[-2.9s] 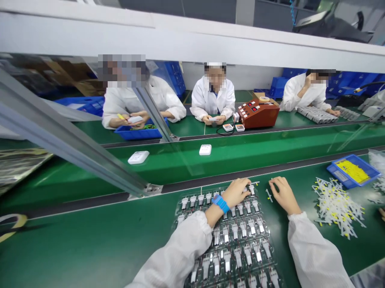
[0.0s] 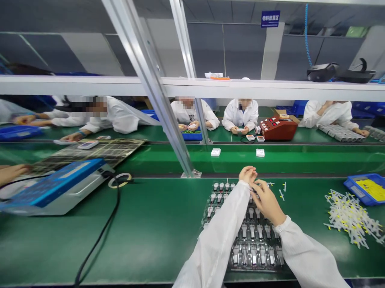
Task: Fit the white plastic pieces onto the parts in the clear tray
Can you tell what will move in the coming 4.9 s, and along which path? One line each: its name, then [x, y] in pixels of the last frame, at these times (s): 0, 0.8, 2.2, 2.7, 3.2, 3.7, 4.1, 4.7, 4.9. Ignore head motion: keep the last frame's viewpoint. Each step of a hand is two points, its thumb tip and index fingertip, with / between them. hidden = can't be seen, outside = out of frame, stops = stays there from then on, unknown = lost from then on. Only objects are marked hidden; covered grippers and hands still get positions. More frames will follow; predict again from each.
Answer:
white plastic strip with yellow tab: [282, 194] [282, 194] [277, 184] [272, 183] [266, 182] [264, 183] stops
left hand: [255, 166]/[258, 166] [262, 189]/[260, 185] [264, 191]/[261, 185] [250, 184]/[251, 180] [264, 192]/[263, 182] [264, 190]/[262, 182] stops
right hand: [255, 192]/[251, 183] [284, 182]/[283, 184] [274, 184]/[275, 182] [234, 183]/[236, 177] [261, 181]/[263, 180] [267, 183]/[265, 183] stops

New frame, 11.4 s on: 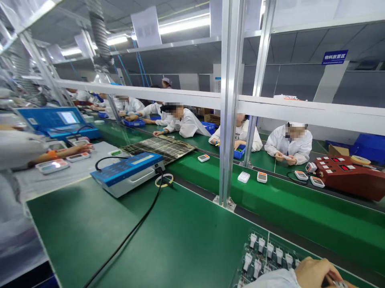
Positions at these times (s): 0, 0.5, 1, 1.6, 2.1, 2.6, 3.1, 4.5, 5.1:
white plastic strip with yellow tab: hidden hidden [333, 261] [325, 270] [326, 272] [324, 271] stops
left hand: outside/[341, 278] outside/[340, 281] [330, 271]/[321, 249] [324, 274]/[326, 272] [329, 278]/[325, 270] [328, 258]/[321, 223] [269, 254]/[275, 243] [267, 254]/[271, 244] [266, 252]/[269, 242]

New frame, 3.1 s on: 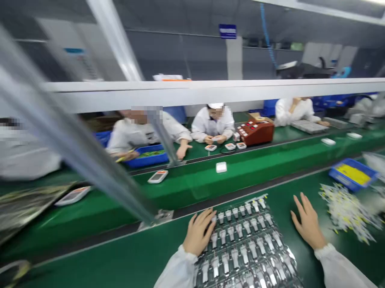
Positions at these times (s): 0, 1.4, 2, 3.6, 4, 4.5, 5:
pile of white plastic strips with yellow tabs: [349, 211] [321, 226] [318, 227] [315, 212] [312, 218] [313, 210] [312, 215]
right hand: [298, 218]/[299, 201] [309, 217]/[308, 208] [367, 215]/[366, 209] [324, 229]/[325, 215] [321, 234]/[323, 213] [306, 231]/[299, 221] [315, 224]/[307, 221]

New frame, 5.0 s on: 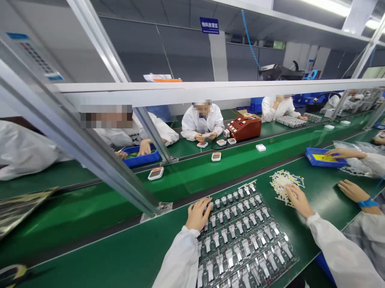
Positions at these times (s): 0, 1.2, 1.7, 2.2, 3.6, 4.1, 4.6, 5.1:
white plastic strip with yellow tab: hidden [252, 172] [247, 171] [249, 175] [248, 181] stops
left hand: [210, 204]/[213, 199] [211, 202]/[213, 198] [235, 197]/[235, 192] [239, 198]/[237, 193] [238, 198]/[235, 193] [239, 198]/[234, 188] stops
right hand: [286, 189]/[281, 190] [253, 172]/[252, 169] [249, 175]/[246, 167] [249, 179]/[244, 176] [245, 188]/[238, 185] [242, 190]/[236, 189] stops

